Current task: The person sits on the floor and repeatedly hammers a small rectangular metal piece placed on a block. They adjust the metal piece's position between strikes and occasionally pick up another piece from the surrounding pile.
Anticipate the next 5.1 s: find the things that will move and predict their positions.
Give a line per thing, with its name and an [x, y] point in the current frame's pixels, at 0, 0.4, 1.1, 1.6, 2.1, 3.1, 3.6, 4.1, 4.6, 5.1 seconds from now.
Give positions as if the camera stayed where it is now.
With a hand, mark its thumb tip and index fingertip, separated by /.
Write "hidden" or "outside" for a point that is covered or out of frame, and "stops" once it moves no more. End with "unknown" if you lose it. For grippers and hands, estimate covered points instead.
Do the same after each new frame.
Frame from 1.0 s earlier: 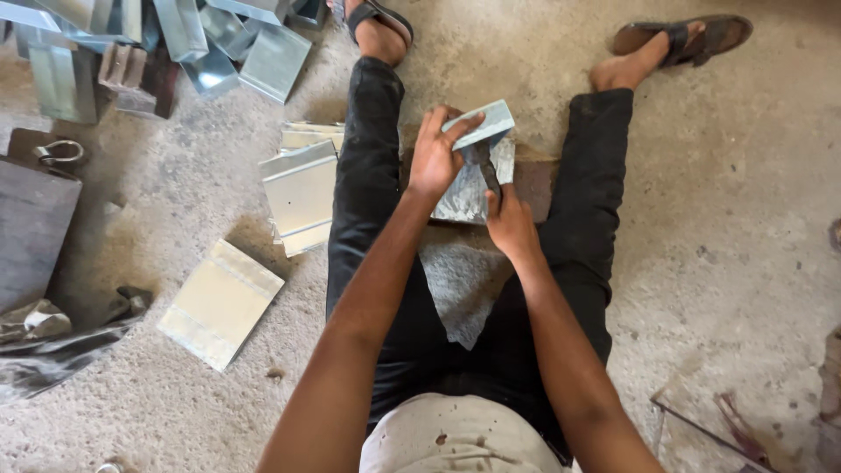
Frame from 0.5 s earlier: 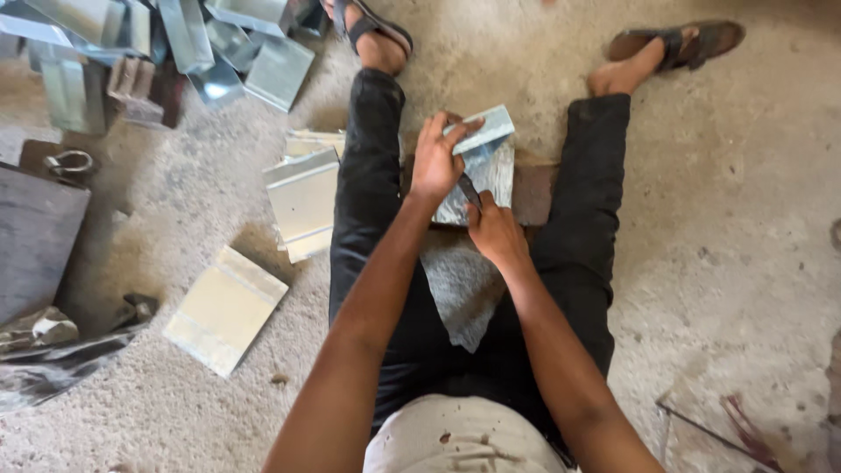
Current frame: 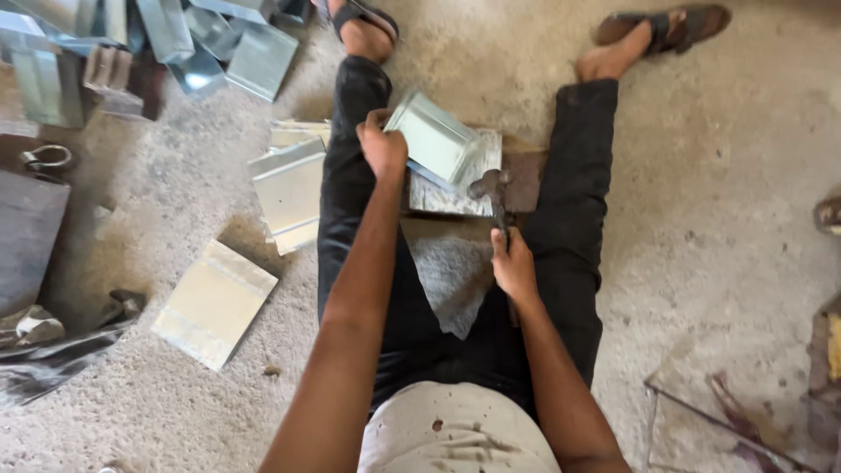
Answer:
hammer: [498, 214] [501, 226] [507, 234] [631, 237] [513, 182] [510, 230] [497, 206] [503, 229] [503, 210] [502, 214]
bent galvanized metal piece: [432, 138] [435, 153] [437, 185] [493, 154] [484, 157] [443, 172] [442, 186] [445, 181] [430, 152] [397, 129]
left hand: [390, 136]/[387, 110] [455, 193]/[448, 179] [460, 145]/[445, 167] [450, 160]/[452, 157] [444, 150]/[456, 170] [465, 185]/[457, 170] [408, 203]/[396, 199] [396, 148]/[400, 156] [406, 167]/[387, 145] [376, 154]/[370, 151]
right hand: [494, 232]/[497, 241] [496, 241]/[497, 252] [504, 265]/[507, 267] [540, 248]/[544, 227] [506, 220]/[518, 211] [500, 241]/[500, 244] [496, 222]/[494, 224] [486, 242]/[493, 243] [484, 222]/[492, 226] [483, 227]/[491, 231]

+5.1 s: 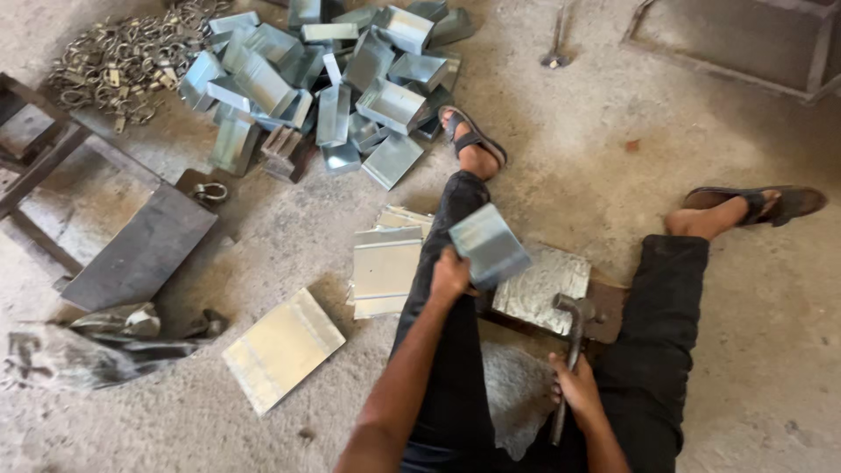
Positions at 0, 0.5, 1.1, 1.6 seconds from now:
flat creased metal sheet: [388, 263] [388, 263] [380, 268] [357, 234]
left hand: [466, 261]/[460, 258] [350, 242]/[336, 235] [365, 305]/[364, 312] [356, 250]/[326, 239]

